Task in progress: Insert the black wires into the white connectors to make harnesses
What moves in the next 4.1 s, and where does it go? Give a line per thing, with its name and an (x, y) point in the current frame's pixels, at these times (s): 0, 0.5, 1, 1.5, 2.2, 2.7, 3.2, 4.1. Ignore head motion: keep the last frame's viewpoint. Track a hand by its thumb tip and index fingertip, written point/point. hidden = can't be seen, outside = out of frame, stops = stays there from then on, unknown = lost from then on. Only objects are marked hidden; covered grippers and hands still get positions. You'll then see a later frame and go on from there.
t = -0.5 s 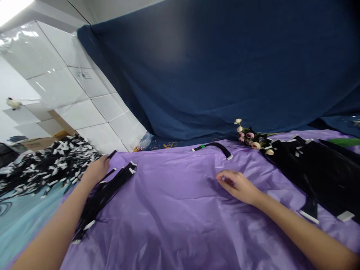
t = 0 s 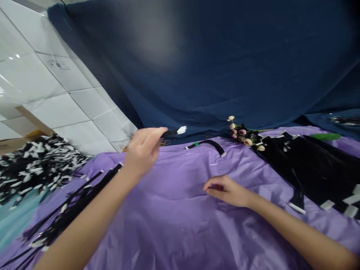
black wire harness with white connectors: (168, 133) (208, 163) (215, 169) (219, 173) (212, 161) (216, 169) (215, 190) (210, 193)
left hand: (159, 137)/(167, 130) (186, 150)/(184, 149) (190, 165)/(188, 168) (193, 168)/(192, 168) (184, 166)/(182, 165) (187, 166)/(187, 163) (202, 175)/(203, 175) (201, 173)/(203, 175)
right hand: (207, 191)/(204, 193) (228, 156)/(226, 146) (239, 148)/(244, 144) unknown

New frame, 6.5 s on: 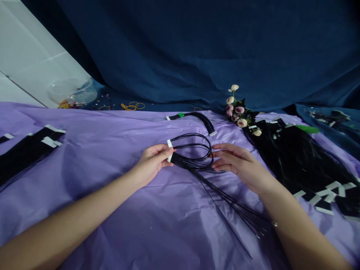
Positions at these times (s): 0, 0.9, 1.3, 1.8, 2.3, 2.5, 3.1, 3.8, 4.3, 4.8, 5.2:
black wire harness with white connectors: (192, 164) (190, 170) (189, 175) (189, 177) (189, 163) (190, 164) (190, 166) (194, 162) (190, 157) (190, 162) (193, 163)
left hand: (174, 150)/(173, 150) (178, 154)/(176, 158) (181, 158)/(179, 162) (183, 159)/(181, 161) (178, 150)/(175, 155) (177, 151)/(175, 155) (176, 150)/(174, 154) (174, 147)/(174, 151) (172, 145)/(170, 148) (172, 146)/(171, 149) (177, 153)/(173, 156)
right hand: (216, 153)/(213, 149) (206, 164)/(199, 166) (193, 190)/(203, 193) (191, 206)/(198, 204) (196, 162)/(201, 175) (195, 163)/(199, 173) (195, 180)/(198, 163) (215, 166)/(202, 160) (225, 160)/(206, 155) (218, 160)/(208, 154) (208, 162)/(207, 156)

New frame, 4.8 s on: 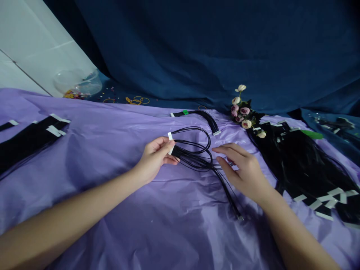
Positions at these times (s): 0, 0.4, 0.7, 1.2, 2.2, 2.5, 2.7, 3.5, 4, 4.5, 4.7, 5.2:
black wire harness with white connectors: (193, 159) (196, 160) (197, 160) (197, 161) (195, 170) (192, 163) (195, 165) (196, 176) (194, 180) (192, 180) (192, 180) (189, 173)
left hand: (177, 142)/(174, 145) (181, 149)/(176, 152) (182, 151)/(177, 154) (183, 152)/(178, 155) (185, 156)/(185, 159) (180, 149)/(179, 151) (179, 146)/(177, 150) (181, 153)/(186, 157) (194, 157)/(189, 166) (193, 169)/(188, 164) (193, 169)/(193, 164) (192, 163)/(190, 159)
right hand: (222, 159)/(212, 152) (211, 160)/(210, 154) (218, 155)/(214, 155) (223, 153)/(211, 159) (178, 218)/(164, 218) (202, 197)/(208, 177) (219, 166)/(230, 154) (209, 162)/(209, 177) (205, 162)/(208, 181) (215, 150)/(214, 169) (215, 150)/(213, 166) (195, 176)/(193, 174)

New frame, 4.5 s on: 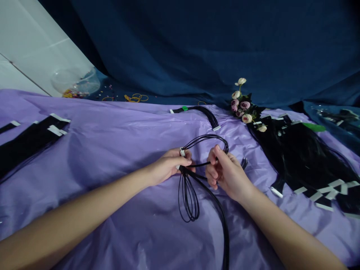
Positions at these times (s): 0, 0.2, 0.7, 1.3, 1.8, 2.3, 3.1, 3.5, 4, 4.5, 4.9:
left hand: (193, 164)/(188, 160) (193, 163)/(193, 159) (191, 158)/(190, 154) (189, 159)/(191, 154) (192, 160)/(195, 156) (189, 158)/(191, 154) (194, 166)/(193, 161) (195, 166)/(197, 162) (196, 167)/(197, 164) stops
right hand: (214, 144)/(214, 163) (215, 144)/(212, 161) (195, 171)/(193, 169) (198, 168)/(196, 171) (200, 167)/(194, 170) (255, 161)/(252, 169) (208, 171)/(204, 173) (204, 165)/(200, 166) (202, 164)/(198, 163) (200, 164)/(202, 167) (198, 162)/(196, 159)

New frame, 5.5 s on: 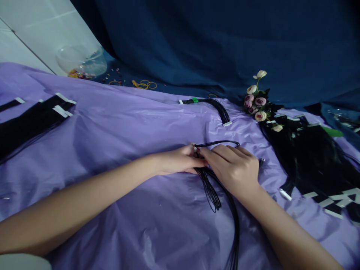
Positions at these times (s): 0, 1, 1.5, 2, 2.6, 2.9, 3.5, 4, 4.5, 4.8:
black wire harness with white connectors: (208, 173) (205, 166) (208, 166) (203, 163) (204, 165) (208, 165) (210, 165) (209, 167) stops
left hand: (209, 163)/(207, 156) (204, 157)/(203, 153) (203, 157)/(202, 150) (203, 154)/(203, 151) (204, 155)/(204, 151) (204, 156)/(204, 152) (204, 161)/(205, 154) (207, 164)/(206, 156) stops
right hand: (209, 154)/(202, 150) (238, 150)/(243, 150) (237, 143)/(246, 146) (212, 167)/(210, 167) (214, 161)/(212, 163) (249, 141)/(243, 151) (248, 154)/(250, 156) (220, 161)/(219, 163) (219, 160)/(218, 162) (218, 160)/(218, 169)

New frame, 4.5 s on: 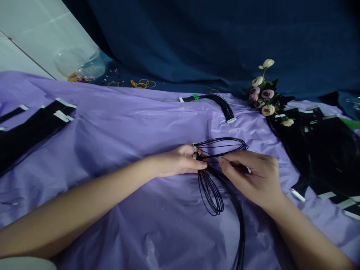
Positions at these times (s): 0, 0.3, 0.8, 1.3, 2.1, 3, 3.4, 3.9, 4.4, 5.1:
black wire harness with white connectors: (212, 170) (213, 170) (213, 171) (209, 176) (209, 181) (211, 181) (211, 187) (213, 183) (213, 183) (213, 172)
left hand: (210, 167)/(211, 158) (211, 167)/(210, 159) (212, 174)/(209, 157) (214, 172)/(207, 157) (211, 175)/(205, 157) (214, 173)/(211, 157) (210, 178)/(205, 156) (210, 175)/(206, 158) stops
right hand: (222, 162)/(222, 164) (222, 161)/(222, 170) (217, 162)/(222, 177) (217, 164)/(212, 157) (212, 165)/(210, 170) (212, 155)/(209, 155) (208, 160)/(206, 162) (211, 158)/(209, 160) (209, 154)/(208, 155) (240, 135)/(241, 133)

